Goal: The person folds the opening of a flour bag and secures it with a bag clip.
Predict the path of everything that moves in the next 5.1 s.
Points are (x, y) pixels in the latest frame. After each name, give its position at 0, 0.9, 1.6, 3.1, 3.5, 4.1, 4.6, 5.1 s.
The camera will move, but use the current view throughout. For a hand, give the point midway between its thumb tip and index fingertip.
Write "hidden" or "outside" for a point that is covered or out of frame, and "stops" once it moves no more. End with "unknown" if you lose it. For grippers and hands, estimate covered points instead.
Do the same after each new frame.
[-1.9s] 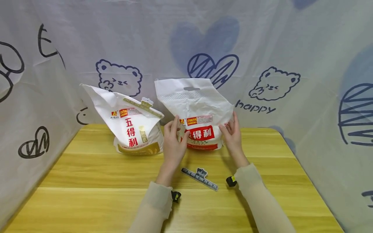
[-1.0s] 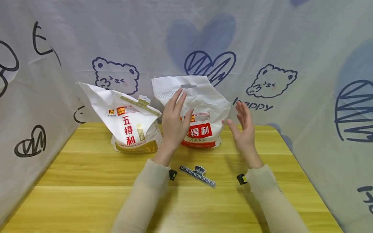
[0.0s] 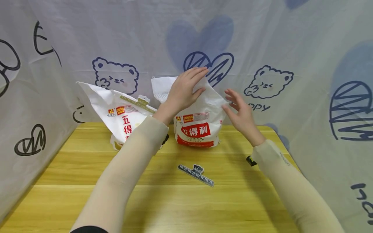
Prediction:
left hand: (205, 82) (201, 86) (199, 93) (190, 101) (190, 100) (195, 101) (194, 99) (194, 96)
right hand: (221, 99) (216, 102) (215, 105) (218, 109) stops

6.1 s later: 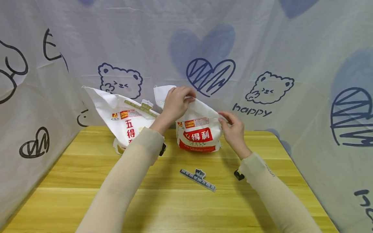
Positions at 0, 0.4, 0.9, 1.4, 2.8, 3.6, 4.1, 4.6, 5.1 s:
right hand: (216, 115) (217, 115) (218, 117) (215, 123) (196, 162) (196, 169) (196, 169) (196, 168) (199, 164)

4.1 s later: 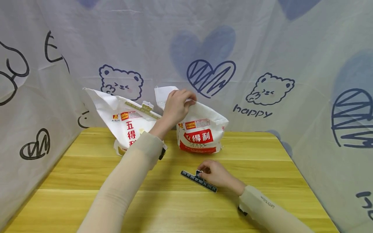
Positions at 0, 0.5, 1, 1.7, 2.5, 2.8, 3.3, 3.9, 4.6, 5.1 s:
black patterned bag clip: (199, 181) (200, 180) (202, 177) (202, 166) (209, 150) (214, 143) (222, 133) (225, 122) (223, 112) (220, 109)
right hand: (197, 170) (197, 169) (199, 165) (202, 158) (212, 145) (218, 140) (226, 130) (229, 120) (226, 110) (223, 106)

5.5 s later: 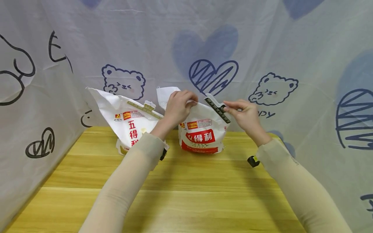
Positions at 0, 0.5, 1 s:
black patterned bag clip: (218, 109) (214, 112) (212, 114)
right hand: (221, 106) (216, 109) (213, 110)

